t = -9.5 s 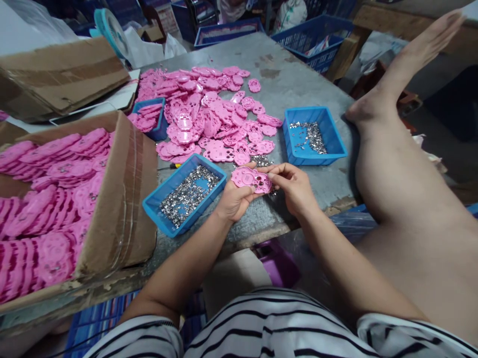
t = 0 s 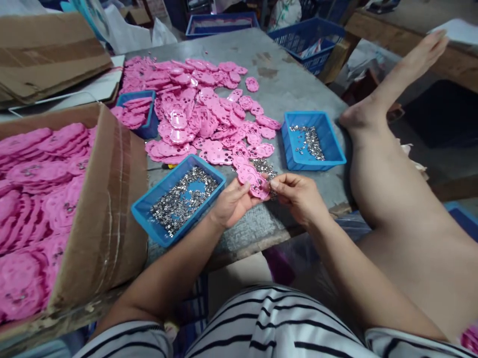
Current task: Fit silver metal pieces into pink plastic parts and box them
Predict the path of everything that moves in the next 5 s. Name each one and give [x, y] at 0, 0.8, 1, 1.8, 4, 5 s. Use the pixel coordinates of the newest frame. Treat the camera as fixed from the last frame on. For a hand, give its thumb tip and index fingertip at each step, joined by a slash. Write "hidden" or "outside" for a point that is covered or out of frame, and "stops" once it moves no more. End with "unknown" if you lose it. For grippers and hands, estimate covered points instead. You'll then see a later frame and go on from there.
pink plastic part: [253, 181] [253, 183] [253, 183] [254, 184] hidden [241, 184]
left hand: [255, 182]/[254, 162] [264, 195]/[255, 167] stops
right hand: [267, 181]/[272, 188] [261, 181]/[267, 191] [261, 182]/[266, 190] [261, 181]/[267, 190] [206, 179]/[205, 181] [255, 191]/[261, 192]

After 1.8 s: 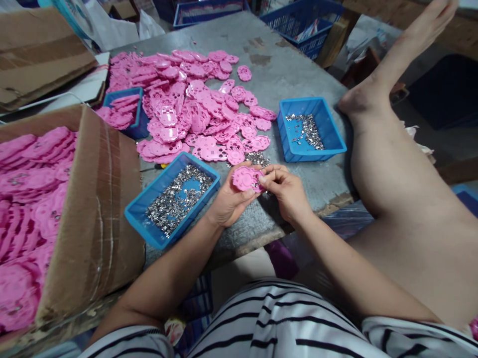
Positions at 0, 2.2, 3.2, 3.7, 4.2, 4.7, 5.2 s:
pink plastic part: [248, 179] hidden [236, 180] [238, 182] [243, 184] stops
right hand: [256, 176]/[263, 184] [199, 177]/[197, 179] [251, 186]/[257, 186] [248, 177]/[258, 184] [247, 185]/[256, 195] [250, 185]/[254, 189] [279, 184]/[278, 182]

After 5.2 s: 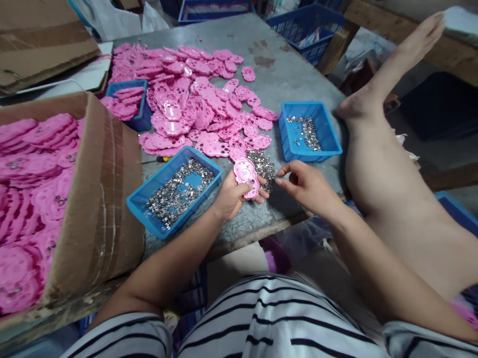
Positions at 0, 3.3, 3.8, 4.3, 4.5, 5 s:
left hand: [257, 187]/[252, 169] outside outside [143, 241]/[146, 215] [237, 254]/[244, 241] [266, 235]/[271, 227]
right hand: [279, 181]/[278, 179] [296, 205]/[296, 203] [279, 202]/[277, 190] [266, 193]/[266, 182] [265, 189]/[265, 180] [221, 142]/[212, 136]

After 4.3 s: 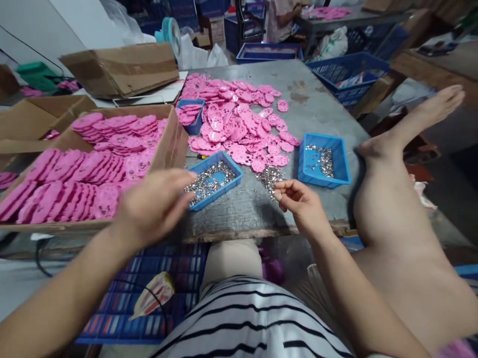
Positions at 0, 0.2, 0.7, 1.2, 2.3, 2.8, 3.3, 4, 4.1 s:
pink plastic part: [258, 165] [258, 165] [260, 163] [260, 161] [260, 187] [251, 184] [252, 178] [257, 186] [257, 186]
left hand: [190, 196]/[196, 182] [240, 235]/[247, 229] [266, 232]/[272, 230] [281, 205]/[289, 207] [264, 192]/[265, 186] [256, 181]/[253, 180] [257, 178]/[254, 177] [266, 187]/[265, 186] [266, 188]/[265, 186]
right hand: [272, 194]/[275, 188] [272, 191]/[274, 186] [248, 153]/[242, 148] [254, 168]/[255, 159] [292, 193]/[290, 190] [286, 193]/[284, 195] [276, 205]/[277, 211] [289, 199]/[284, 197] [291, 197]/[286, 196]

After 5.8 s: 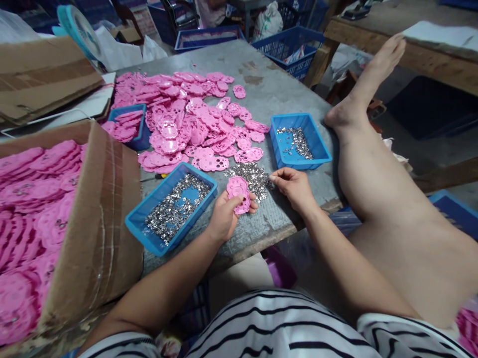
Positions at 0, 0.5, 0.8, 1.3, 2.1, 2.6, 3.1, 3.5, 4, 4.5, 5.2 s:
small silver metal piece: [270, 178] [248, 199] [250, 200] [256, 195] [253, 197] stops
left hand: [247, 194]/[246, 188] [251, 197]/[240, 191] [250, 195]/[242, 191] [253, 203]/[246, 179] [256, 209]/[245, 184] stops
right hand: [265, 175]/[272, 179] [243, 195]/[254, 200] [248, 198]/[256, 201] [254, 194]/[259, 200] stops

